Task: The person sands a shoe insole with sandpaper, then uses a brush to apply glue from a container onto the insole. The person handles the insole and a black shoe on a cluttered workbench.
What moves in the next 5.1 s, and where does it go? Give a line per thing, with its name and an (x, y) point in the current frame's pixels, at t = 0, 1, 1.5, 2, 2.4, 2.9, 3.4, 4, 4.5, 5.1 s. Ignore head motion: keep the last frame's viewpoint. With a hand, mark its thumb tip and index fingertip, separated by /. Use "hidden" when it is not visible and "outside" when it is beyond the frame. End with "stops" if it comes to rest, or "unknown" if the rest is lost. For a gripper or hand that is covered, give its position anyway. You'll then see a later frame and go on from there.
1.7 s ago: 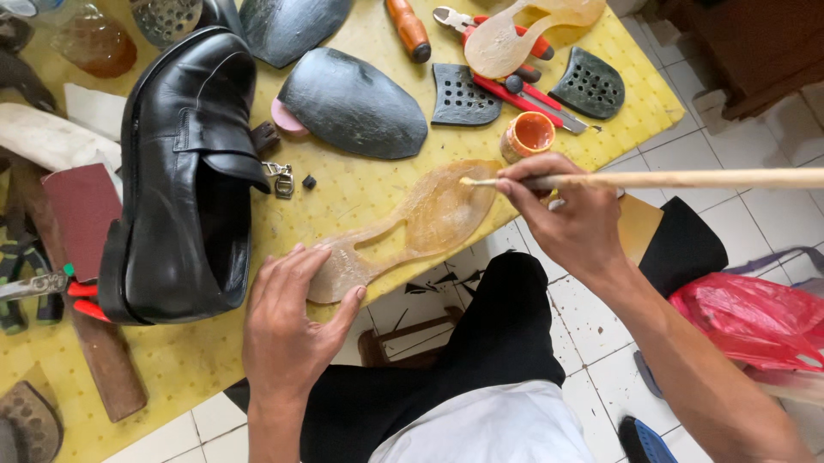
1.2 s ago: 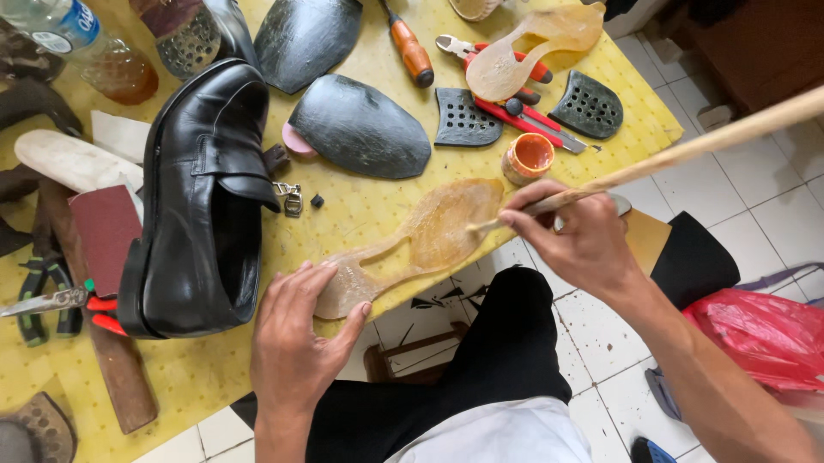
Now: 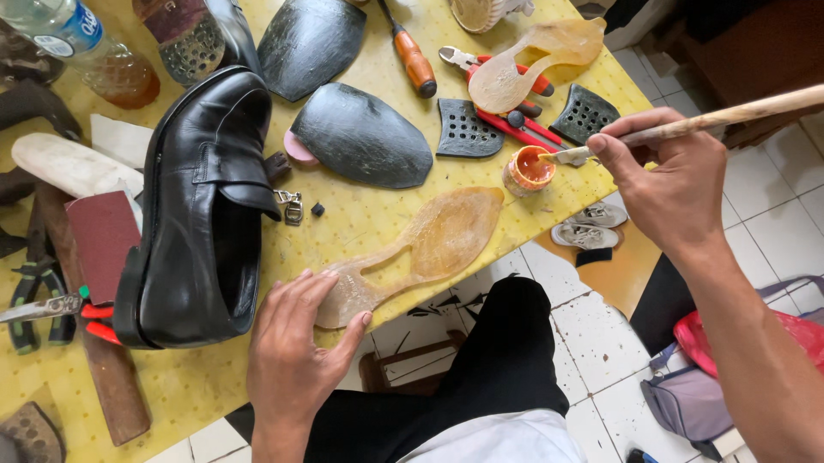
long wooden-handled glue brush: (702, 122) (669, 199) (656, 177) (653, 191) (635, 184) (608, 219) (621, 187) (670, 239) (727, 139) (637, 171)
left hand: (365, 312)/(334, 277) (364, 312)/(333, 278) (364, 313)/(333, 278) (363, 311)/(334, 280) (363, 311)/(334, 279) (370, 314)/(335, 282) (376, 320)/(338, 281) (371, 316)/(336, 284) (364, 316)/(333, 280) (312, 303)/(308, 274)
right hand: (586, 139)/(601, 140) (528, 225)/(533, 226) (517, 213)/(522, 209) (516, 201)/(519, 201) (516, 201)/(524, 199) (496, 230)/(502, 226) (457, 198)/(454, 196) (509, 220)/(511, 213) (565, 155)/(573, 156) (579, 182)/(579, 187)

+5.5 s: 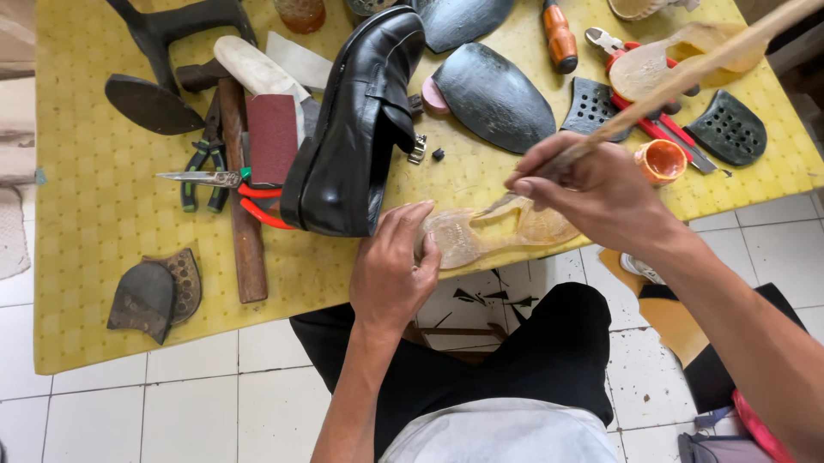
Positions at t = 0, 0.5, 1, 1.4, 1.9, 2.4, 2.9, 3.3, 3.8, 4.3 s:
long wooden-handled glue brush: (663, 95) (622, 93) (658, 97) (712, 96) (672, 234) (645, 242) (651, 253) (686, 224) (801, 153) outside
left hand: (421, 238)/(429, 204) (425, 240)/(435, 207) (426, 239)/(437, 211) (425, 237)/(437, 211) (425, 237)/(438, 209) (410, 235)/(428, 203) (411, 236)/(431, 203) (414, 233)/(436, 204) (416, 229)/(440, 213) (400, 263)/(389, 246)
right hand: (521, 192)/(518, 176) (507, 189)/(507, 176) (542, 183)/(539, 173) (568, 170)/(568, 157) (517, 216)/(517, 214) (487, 213)/(487, 214) (487, 226)/(487, 225) (517, 212)/(517, 207) (616, 205)/(623, 193) (714, 146)/(726, 142)

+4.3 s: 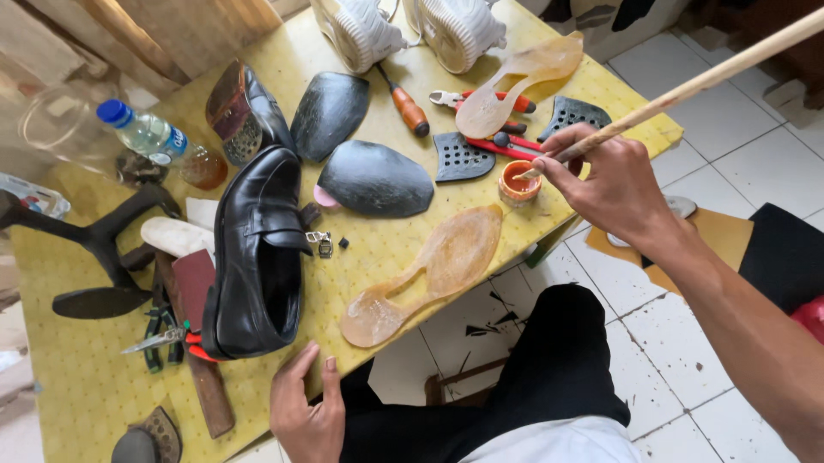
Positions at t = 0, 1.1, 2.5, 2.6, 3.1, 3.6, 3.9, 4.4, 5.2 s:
long wooden-handled glue brush: (676, 95) (444, 289) (441, 257) (430, 248) (416, 251) (434, 250) (428, 231) (414, 242) (454, 227)
left hand: (329, 358)/(314, 347) (334, 350)/(310, 343) (316, 353)/(313, 336) (315, 351)/(312, 334) (316, 346)/(312, 335) (330, 341)/(313, 335) (328, 341)/(312, 336) (322, 344)/(313, 331) (338, 337)/(318, 328)
right hand: (535, 165)/(544, 157) (381, 307)/(383, 303) (362, 328)/(356, 327) (351, 316)/(348, 312) (355, 327)/(350, 321) (372, 315)/(370, 306) (370, 302)/(367, 297) (353, 327)/(348, 321) (385, 307)/(379, 304)

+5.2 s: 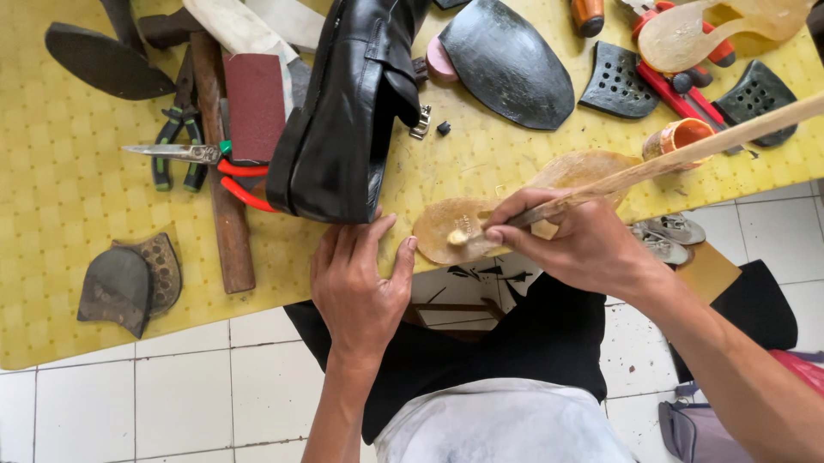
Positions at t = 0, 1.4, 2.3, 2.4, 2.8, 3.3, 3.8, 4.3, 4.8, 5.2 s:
long wooden-handled glue brush: (657, 167) (751, 196) (570, 109) (590, 99) (660, 121) (682, 128) (643, 159) (623, 120) (661, 101) (650, 111)
right hand: (498, 226)/(491, 219) (666, 236)/(654, 218) (510, 212)/(505, 205) (502, 205)/(503, 197) (552, 215)/(553, 206) (577, 210)/(577, 205) (485, 244)/(483, 241) (512, 217)/(512, 208) (504, 200)/(504, 196) (516, 211)/(517, 204)

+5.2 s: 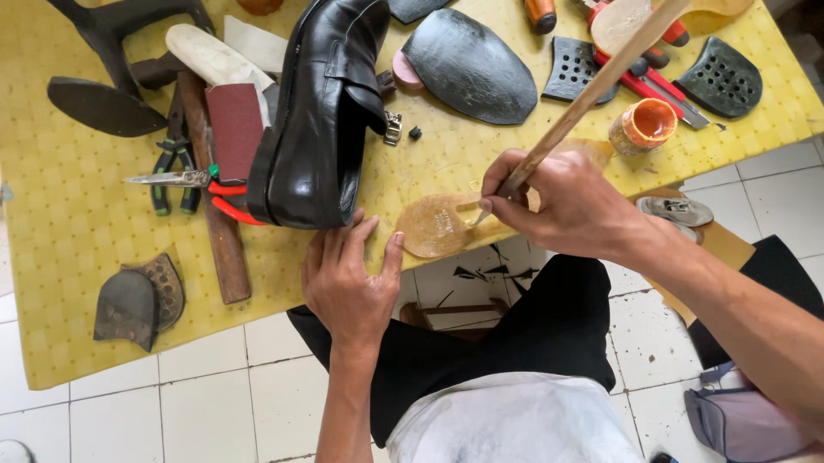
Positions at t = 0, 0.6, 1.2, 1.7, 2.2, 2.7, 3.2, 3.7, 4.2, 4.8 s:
long wooden-handled glue brush: (592, 94) (660, 103) (725, 142) (697, 177) (644, 181) (597, 110) (586, 120) (592, 93) (645, 72) outside
right hand: (485, 201)/(484, 194) (518, 201)/(518, 190) (554, 203)/(552, 197) (534, 178)/(535, 175) (468, 211)/(461, 207) (469, 226)/(466, 218) (449, 240)/(445, 235) (500, 202)/(495, 198) (523, 172)/(519, 162) (705, 86)/(718, 92)

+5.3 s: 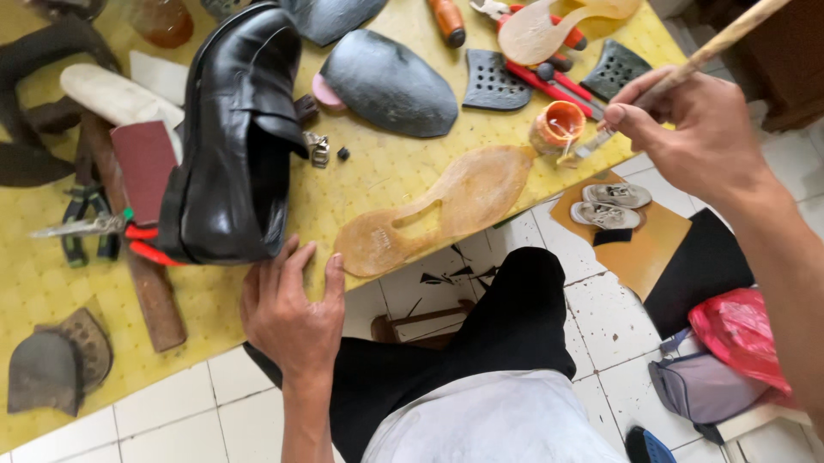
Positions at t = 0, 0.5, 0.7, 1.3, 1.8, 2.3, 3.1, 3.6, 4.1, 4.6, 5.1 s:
long wooden-handled glue brush: (689, 67) (507, 80) (494, 78) (555, 74) (537, 116) (582, 84) (719, 39) (719, 53) (674, 67) (686, 72) (680, 76)
right hand: (607, 105)/(615, 109) (421, 180)/(418, 171) (412, 185)/(410, 177) (460, 157)/(462, 145) (411, 180)/(422, 187) (466, 164)/(471, 154) (598, 68)/(617, 74) (603, 85)/(619, 91) (585, 109)/(593, 117) (546, 139)/(556, 136) (544, 143)/(554, 140)

